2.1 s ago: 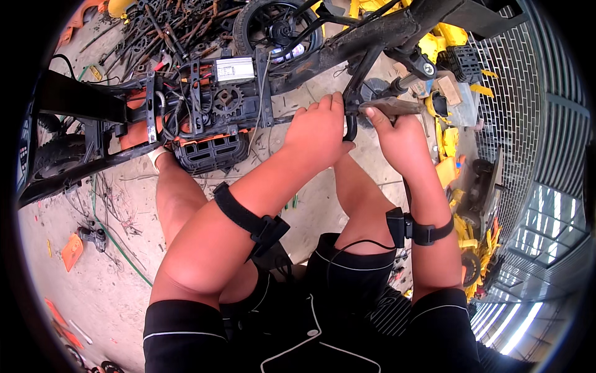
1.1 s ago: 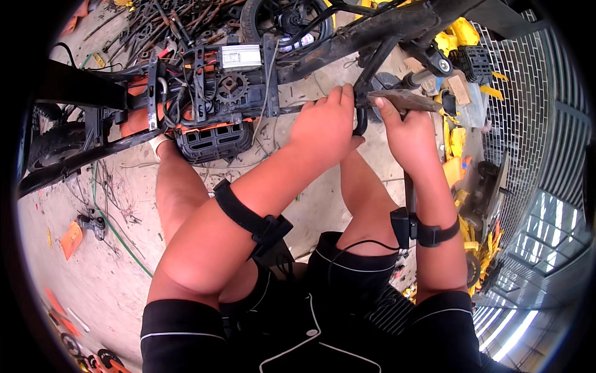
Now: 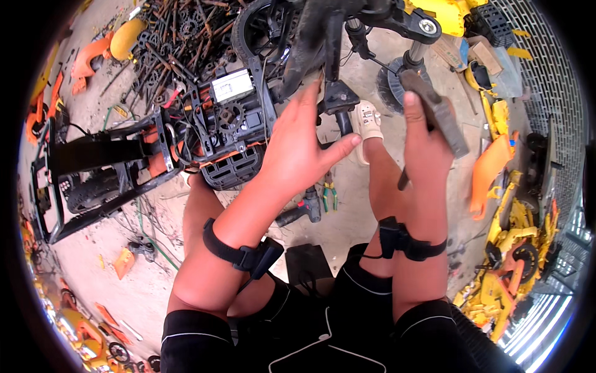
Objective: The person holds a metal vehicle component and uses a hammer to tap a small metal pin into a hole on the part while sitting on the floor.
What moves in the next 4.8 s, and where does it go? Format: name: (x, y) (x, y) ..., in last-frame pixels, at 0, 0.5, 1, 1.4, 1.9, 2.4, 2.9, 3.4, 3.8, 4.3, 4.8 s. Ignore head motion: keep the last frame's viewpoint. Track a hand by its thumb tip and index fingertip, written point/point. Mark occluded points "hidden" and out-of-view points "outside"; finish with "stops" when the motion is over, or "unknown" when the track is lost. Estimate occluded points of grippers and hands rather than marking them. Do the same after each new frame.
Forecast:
steel hammer with brown handle: (434, 110) (401, 97) (391, 93) (412, 92) (419, 91) (416, 97) (402, 98) (401, 99) (403, 100) (396, 109) (398, 111)
left hand: (355, 140)/(316, 81) (326, 116)/(339, 96) (327, 121)/(340, 105) (322, 124)/(332, 107) (328, 131)/(339, 114) (295, 119)/(293, 111) (332, 111)/(328, 102) (326, 102)/(318, 93) (322, 113)/(325, 92) (324, 119)/(333, 95) (327, 129)/(329, 98)
right hand: (404, 96)/(409, 94) (378, 84)/(374, 87) (366, 79)/(360, 85) (388, 78)/(386, 93) (397, 73)/(391, 86) (394, 80)/(388, 92) (376, 84)/(374, 94) (374, 83)/(376, 88) (375, 86)/(379, 89) (368, 97)/(368, 102) (372, 100)/(375, 107)

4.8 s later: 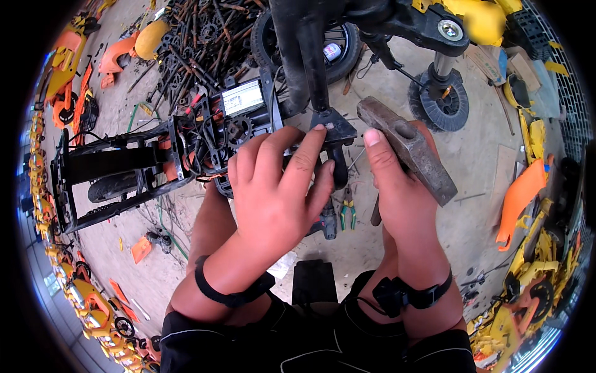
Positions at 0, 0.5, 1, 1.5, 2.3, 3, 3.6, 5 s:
steel hammer with brown handle: (409, 148) (407, 150) (403, 149) (403, 149) (401, 148) (407, 146) (414, 142) (405, 101)
left hand: (320, 165)/(319, 131) (323, 166)/(327, 131) (321, 165)/(321, 127) (326, 167)/(323, 131) (328, 171)/(335, 134) (321, 168)/(318, 124) (320, 165)/(327, 125) (265, 162)/(251, 128)
right hand: (373, 135)/(383, 139) (369, 136)/(379, 140) (367, 135)/(377, 139) (367, 136)/(377, 142) (363, 137)/(372, 130) (372, 133)/(374, 128) (383, 126)/(381, 133) (355, 111)/(381, 111)

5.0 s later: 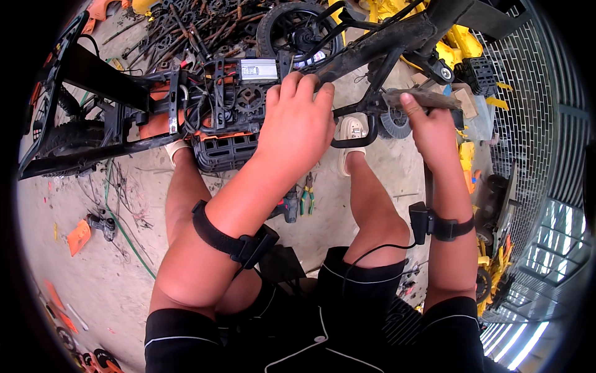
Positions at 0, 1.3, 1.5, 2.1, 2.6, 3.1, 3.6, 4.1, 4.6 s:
steel hammer with brown handle: (423, 99) (414, 103) (420, 98) (431, 92) (428, 96) (414, 99) (409, 100) stops
left hand: (325, 114)/(329, 85) (306, 118)/(306, 93) (306, 117)/(307, 92) (305, 121)/(305, 96) (304, 124)/(303, 98) stops
right hand: (400, 96)/(402, 102) (389, 101)/(394, 105) (394, 97)/(400, 103) (400, 91)/(402, 95) (401, 95)/(404, 103) (390, 98)/(394, 102) (388, 98)/(391, 103) stops

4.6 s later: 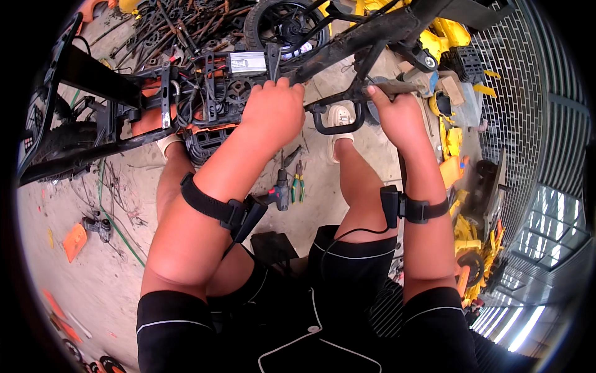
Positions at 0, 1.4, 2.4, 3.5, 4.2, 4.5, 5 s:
steel hammer with brown handle: (393, 90) (399, 89) (411, 85) (401, 90) (395, 97) (416, 107) (380, 124)
left hand: (296, 111)/(293, 92) (298, 123)/(293, 107) (297, 128)/(292, 113) (299, 130)/(297, 119) (295, 136)/(293, 121) (291, 135)/(290, 116) (279, 125)/(280, 112)
right hand: (370, 90)/(374, 92) (382, 85)/(385, 88) (380, 86)/(382, 90) (377, 87)/(380, 89) (370, 94)/(373, 97) (396, 96)/(395, 117) (373, 119)/(369, 120)

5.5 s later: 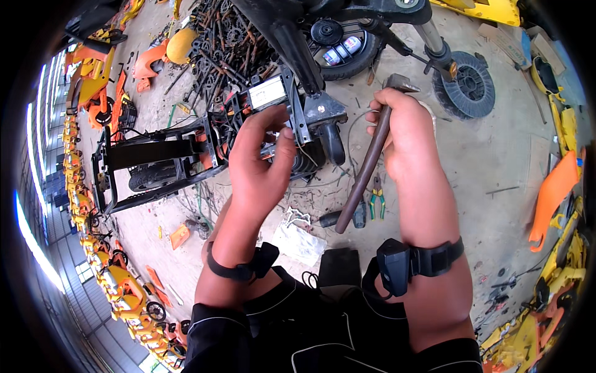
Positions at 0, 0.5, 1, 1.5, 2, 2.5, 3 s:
steel hammer with brown handle: (391, 93) (384, 86) (387, 78) (421, 103) (396, 116) (388, 113) (387, 112)
small metal pin: hidden (321, 110) (324, 112) (340, 133) (330, 136) stops
left hand: (289, 132)/(281, 109) (322, 129)/(317, 104) (319, 128)/(322, 113) (328, 136)/(339, 130) (321, 144)/(325, 134) (322, 150)/(321, 131) (326, 152)/(319, 134)
right hand: (379, 93)/(377, 96) (367, 93)/(369, 96) (361, 88)/(366, 88) (368, 127)/(371, 115) (343, 143)/(344, 125) (338, 140)/(340, 122) (337, 141)/(341, 118)

